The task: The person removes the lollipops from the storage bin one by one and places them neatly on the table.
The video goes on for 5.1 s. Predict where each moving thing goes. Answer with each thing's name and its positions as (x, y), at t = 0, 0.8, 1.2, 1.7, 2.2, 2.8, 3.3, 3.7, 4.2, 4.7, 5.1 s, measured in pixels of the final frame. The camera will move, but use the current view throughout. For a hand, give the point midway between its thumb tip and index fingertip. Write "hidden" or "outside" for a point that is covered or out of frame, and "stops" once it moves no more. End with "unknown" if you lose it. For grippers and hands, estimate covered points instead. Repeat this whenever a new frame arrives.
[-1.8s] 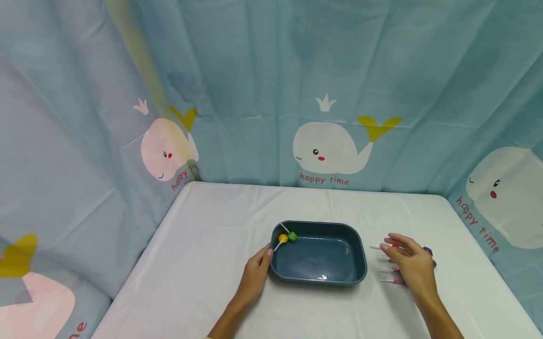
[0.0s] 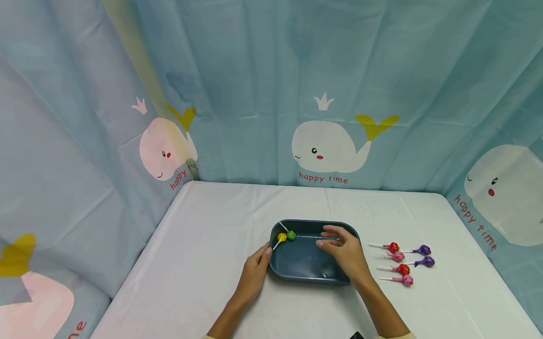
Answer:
green lollipop: (290, 234) (290, 234) (290, 234) (290, 234) (289, 236) (288, 240) (288, 243) (294, 243) (304, 240) (318, 241) (328, 241)
right hand: (315, 235) (299, 235) (292, 237) (287, 238) (284, 240) (283, 244) (283, 246) (287, 245) (297, 245) (313, 242) (322, 242)

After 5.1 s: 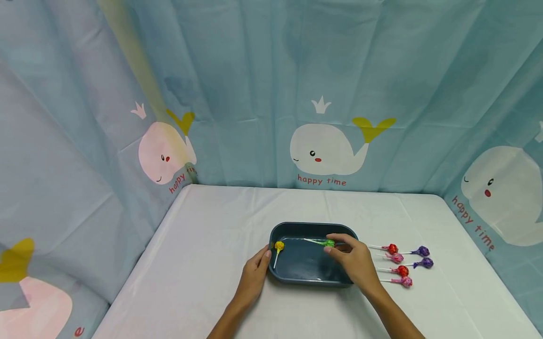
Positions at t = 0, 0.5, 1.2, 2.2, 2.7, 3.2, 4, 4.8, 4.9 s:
green lollipop: (327, 243) (338, 245) (360, 249) (397, 262) (411, 268) (430, 273) (432, 274) hidden hidden
right hand: (321, 244) (334, 244) (357, 246) (394, 259) (413, 266) (432, 273) (435, 275) (427, 262) (422, 259)

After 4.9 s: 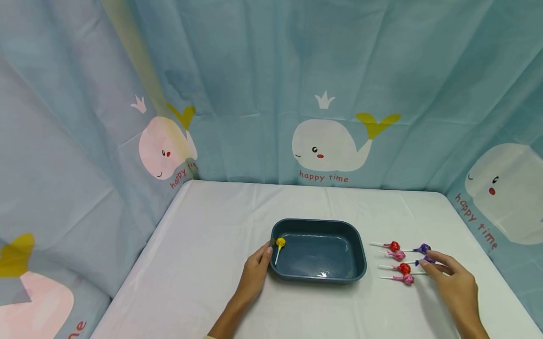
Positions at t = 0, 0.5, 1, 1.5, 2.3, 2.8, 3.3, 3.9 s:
right hand: (424, 257) (394, 246) (364, 240) (341, 237) (302, 233) (290, 234) (280, 238) (274, 242)

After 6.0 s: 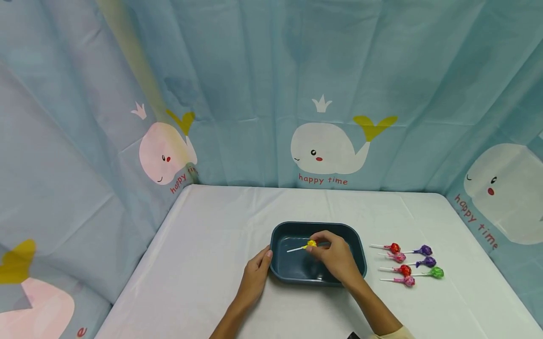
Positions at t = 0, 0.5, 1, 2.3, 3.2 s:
yellow lollipop: (309, 246) (327, 246) (346, 251) (386, 268) hidden
right hand: (303, 245) (322, 246) (340, 251) (385, 265) unknown

